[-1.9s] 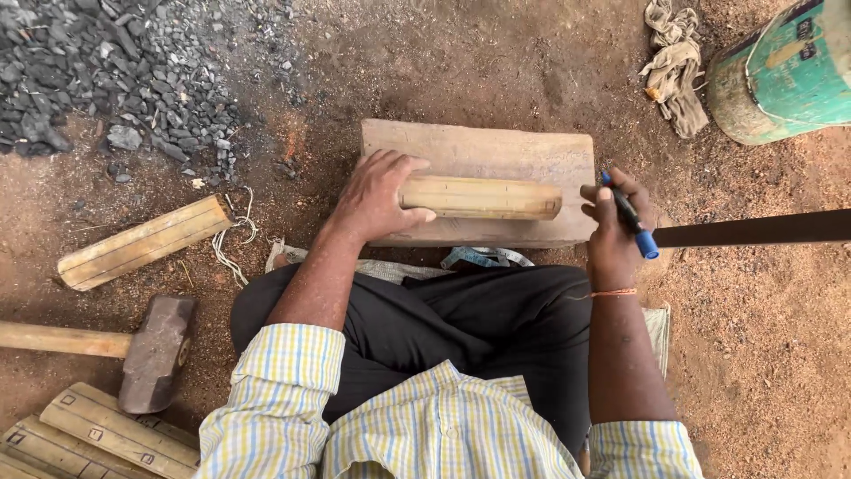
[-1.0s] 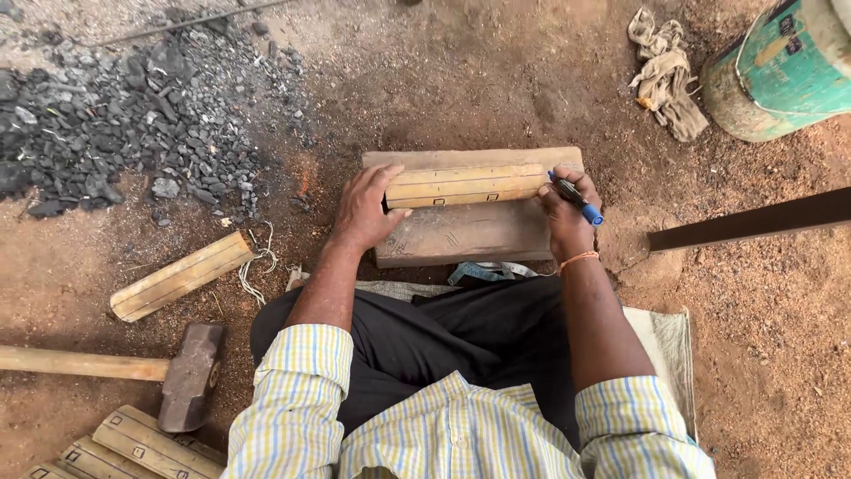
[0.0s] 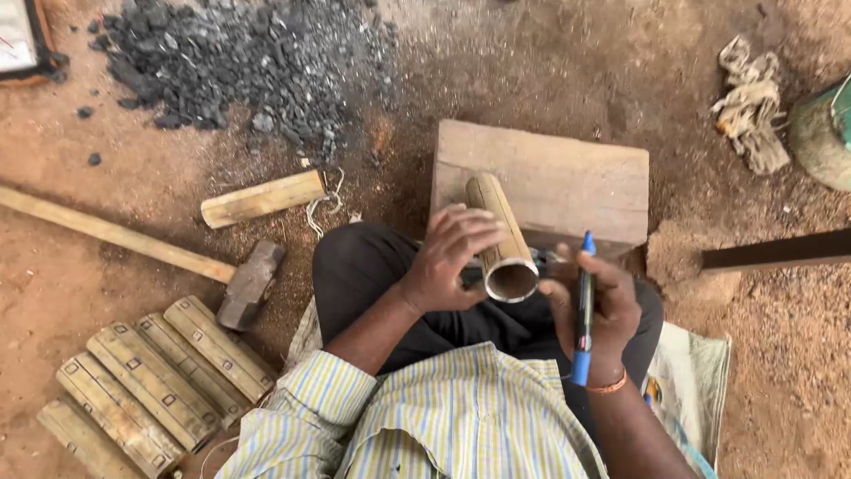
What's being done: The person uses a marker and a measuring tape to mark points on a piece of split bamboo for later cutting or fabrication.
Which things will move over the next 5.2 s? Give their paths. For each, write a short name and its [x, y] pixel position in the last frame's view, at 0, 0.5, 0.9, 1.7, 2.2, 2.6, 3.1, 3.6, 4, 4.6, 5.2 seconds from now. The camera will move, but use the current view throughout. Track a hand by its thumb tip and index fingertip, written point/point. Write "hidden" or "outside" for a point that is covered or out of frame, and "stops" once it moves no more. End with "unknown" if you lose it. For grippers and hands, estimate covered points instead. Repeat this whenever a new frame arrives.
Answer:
marked bamboo tube: [500, 237] [498, 242] [526, 251] [531, 184] stops
blue and black marker: [585, 309] [554, 341] [607, 320] [614, 226] [588, 221] stops
left hand: [503, 278]/[499, 230] [501, 298]/[492, 250] [497, 245]/[530, 198] [505, 217]/[508, 164] [506, 212]/[511, 167] [506, 212]/[511, 167] [507, 210]/[512, 166] [507, 207]/[511, 167] [504, 204]/[511, 165] [506, 212]/[510, 166] [508, 211]/[513, 167]
right hand: [541, 282]/[576, 261] [522, 309]/[545, 296] [584, 279]/[601, 272] [581, 202]/[592, 194] [558, 194]/[569, 191] [558, 194]/[570, 189] [557, 191]/[569, 188] [564, 193]/[574, 189] [566, 194]/[577, 190] [565, 196]/[572, 193] [561, 191]/[569, 186]

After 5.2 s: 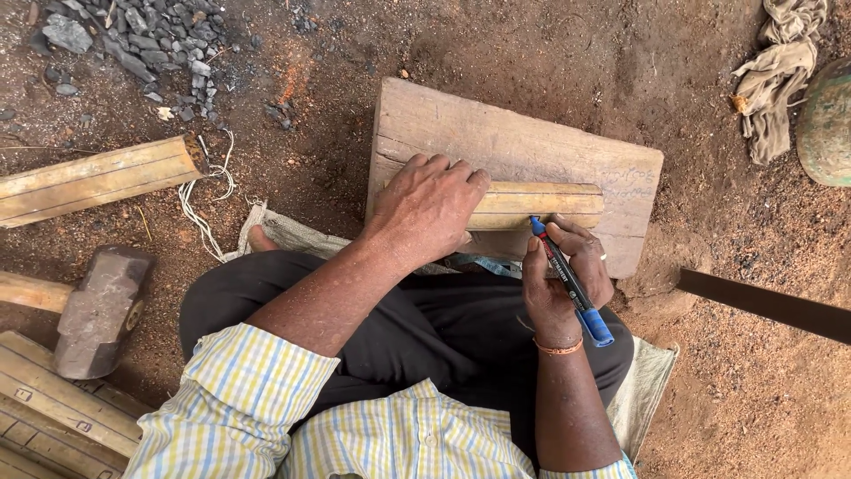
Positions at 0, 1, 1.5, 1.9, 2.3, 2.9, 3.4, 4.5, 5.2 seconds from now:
marked bamboo tube: [503, 206] [502, 204] [501, 203] [502, 201] [502, 202] [500, 201] [504, 205] [516, 203] [518, 199]
blue and black marker: [570, 279] [564, 284] [563, 285] [563, 284] [566, 285] [576, 285] [570, 282] [543, 273] [527, 257]
left hand: [463, 240]/[476, 178] [464, 242]/[475, 177] [465, 242]/[475, 177] [465, 243]/[475, 175] [465, 243]/[476, 176] [466, 243]/[472, 178] [464, 231]/[476, 177] [452, 229]/[474, 173] [450, 227]/[479, 172]
right hand: [538, 233]/[551, 230] [532, 238]/[542, 237] [533, 238]/[542, 236] [533, 238]/[543, 236] [538, 239]/[547, 237] [544, 237]/[554, 237] [535, 234]/[548, 235] [503, 237]/[517, 227] [487, 224]/[498, 215]

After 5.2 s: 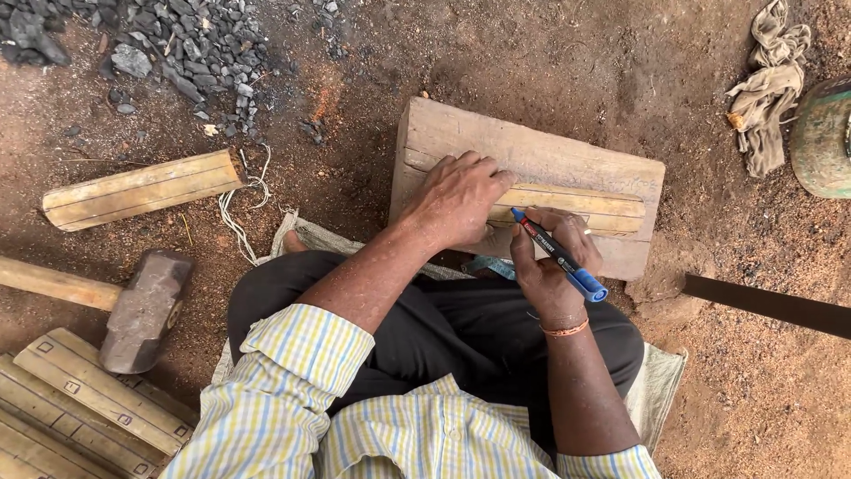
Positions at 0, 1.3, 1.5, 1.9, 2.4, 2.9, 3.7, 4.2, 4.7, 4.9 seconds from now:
marked bamboo tube: [545, 204] [550, 204] [549, 202] [548, 201] [547, 202] [548, 201] [553, 199] [555, 174] [552, 185] [547, 200]
blue and black marker: [557, 253] [567, 260] [564, 253] [560, 252] [554, 263] [559, 267] [632, 270] [654, 263] [647, 251] [642, 257]
left hand: [480, 229]/[508, 178] [483, 230]/[509, 179] [483, 229]/[508, 180] [482, 226]/[509, 180] [483, 222]/[508, 178] [483, 223]/[507, 179] [488, 224]/[506, 168] [492, 194]/[497, 133] [474, 212]/[497, 152] [470, 212]/[493, 155]
right hand: [519, 223]/[530, 214] [526, 228]/[538, 220] [523, 224]/[534, 215] [521, 223]/[530, 215] [517, 232]/[528, 226] [524, 229]/[537, 226] [590, 228]/[606, 220] [648, 233]/[669, 218] [639, 226]/[659, 206] [629, 230]/[642, 213]

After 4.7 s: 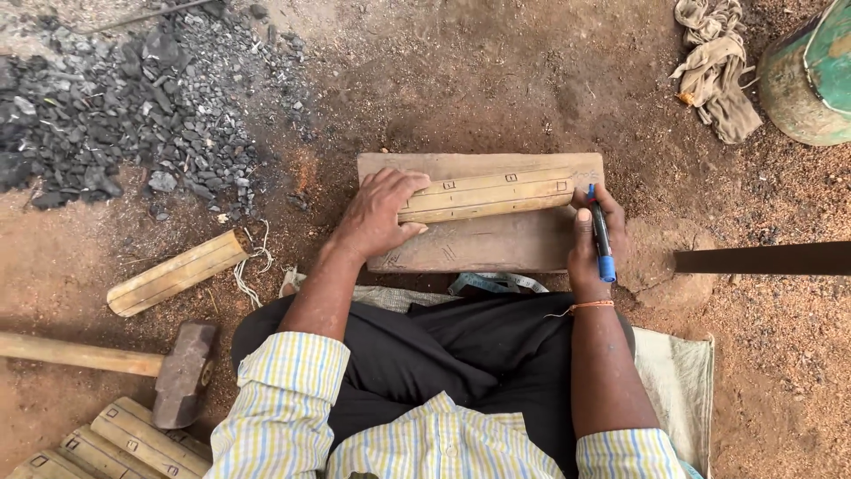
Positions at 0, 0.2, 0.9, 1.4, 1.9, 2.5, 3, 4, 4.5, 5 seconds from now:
marked bamboo tube: [484, 196] [485, 212] [479, 217] [474, 215] [474, 223] [473, 219] [462, 210] [451, 200] [449, 205] [446, 209]
blue and black marker: [600, 233] [602, 241] [594, 228] [592, 238] [594, 239] [595, 240] [593, 241] [468, 304] [491, 305] outside
blue and white measuring tape: [495, 283] [495, 283] [495, 283] [495, 283] [495, 283] [495, 283] [495, 283] [488, 268] [475, 271] [793, 379]
left hand: [425, 235]/[426, 181] [419, 236]/[424, 185] [407, 239]/[390, 179] [409, 235]/[391, 176] [404, 239]/[393, 199] [407, 222]/[397, 184] [405, 219]/[392, 177] [406, 220]/[393, 171] [410, 230]/[395, 167] [409, 237]/[408, 173]
right hand: [580, 211]/[598, 189] [576, 218]/[588, 200] [578, 211]/[589, 191] [575, 217]/[588, 194] [575, 214]/[588, 195] [576, 215]/[589, 196] [573, 217]/[588, 197] [470, 293]/[451, 282] [490, 292]/[468, 284] outside

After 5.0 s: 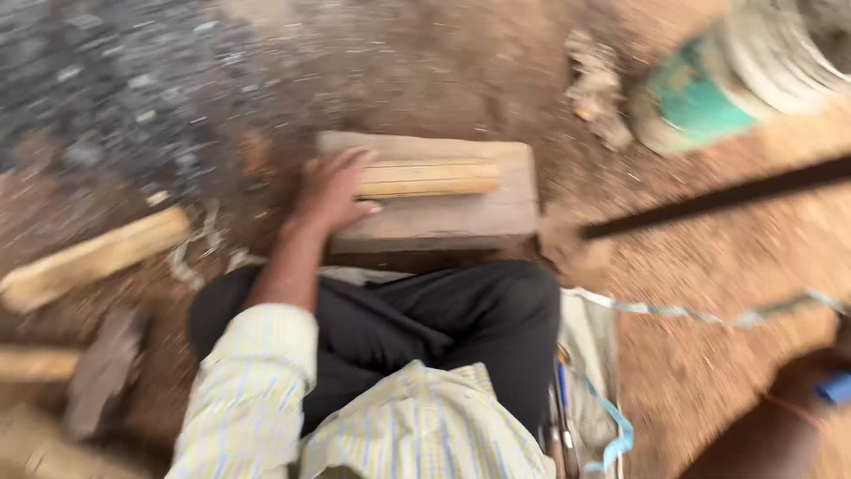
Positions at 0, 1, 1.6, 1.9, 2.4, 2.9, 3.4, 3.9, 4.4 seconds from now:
marked bamboo tube: [423, 178] [448, 170] [448, 170] [448, 170] [448, 170] [448, 170] [445, 186] stops
blue and black marker: [835, 387] [590, 318] [526, 326] [569, 334] [572, 296] [547, 218] [583, 166] [498, 183] [436, 195]
blue and white measuring tape: [691, 314] [615, 285] [594, 305] [470, 277] [491, 274] [513, 230] [551, 216] [491, 235] [409, 194]
left hand: [376, 215]/[373, 151] [343, 279]/[308, 269] [490, 283]/[487, 271] [374, 216]/[369, 212] [425, 258]/[426, 251] [386, 208]/[357, 157] [394, 224]/[373, 159] [387, 223]/[383, 170] [382, 219]/[373, 167]
right hand: [842, 291]/outside [605, 319]/[606, 301] [514, 309]/[513, 297] [540, 315]/[550, 309] [530, 285]/[558, 260] [529, 195]/[520, 192] [537, 151]/[557, 137] [458, 181]/[464, 156] [414, 189]/[412, 175]

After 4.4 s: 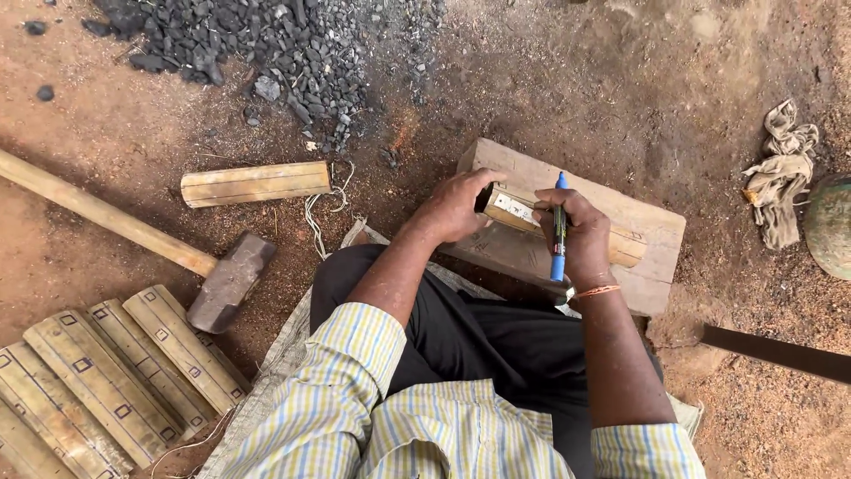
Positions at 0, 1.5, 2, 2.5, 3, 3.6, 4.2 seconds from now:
blue and black marker: [558, 228] [661, 265] [663, 265] [657, 268] [598, 252] [599, 238] [598, 238]
blue and white measuring tape: [525, 212] [574, 233] [581, 231] [573, 231] [550, 223] stops
left hand: [491, 226]/[505, 173] [492, 202]/[482, 201] [492, 198]/[482, 199] [493, 199]/[482, 201] [500, 202]/[488, 204] [501, 200]/[489, 203] [500, 199]/[503, 179]
right hand: [538, 212]/[543, 199] [638, 253]/[651, 237] [642, 251]/[655, 237] [652, 244]/[655, 233] [594, 235]/[591, 224] [589, 231]/[598, 211] [587, 234]/[597, 213]

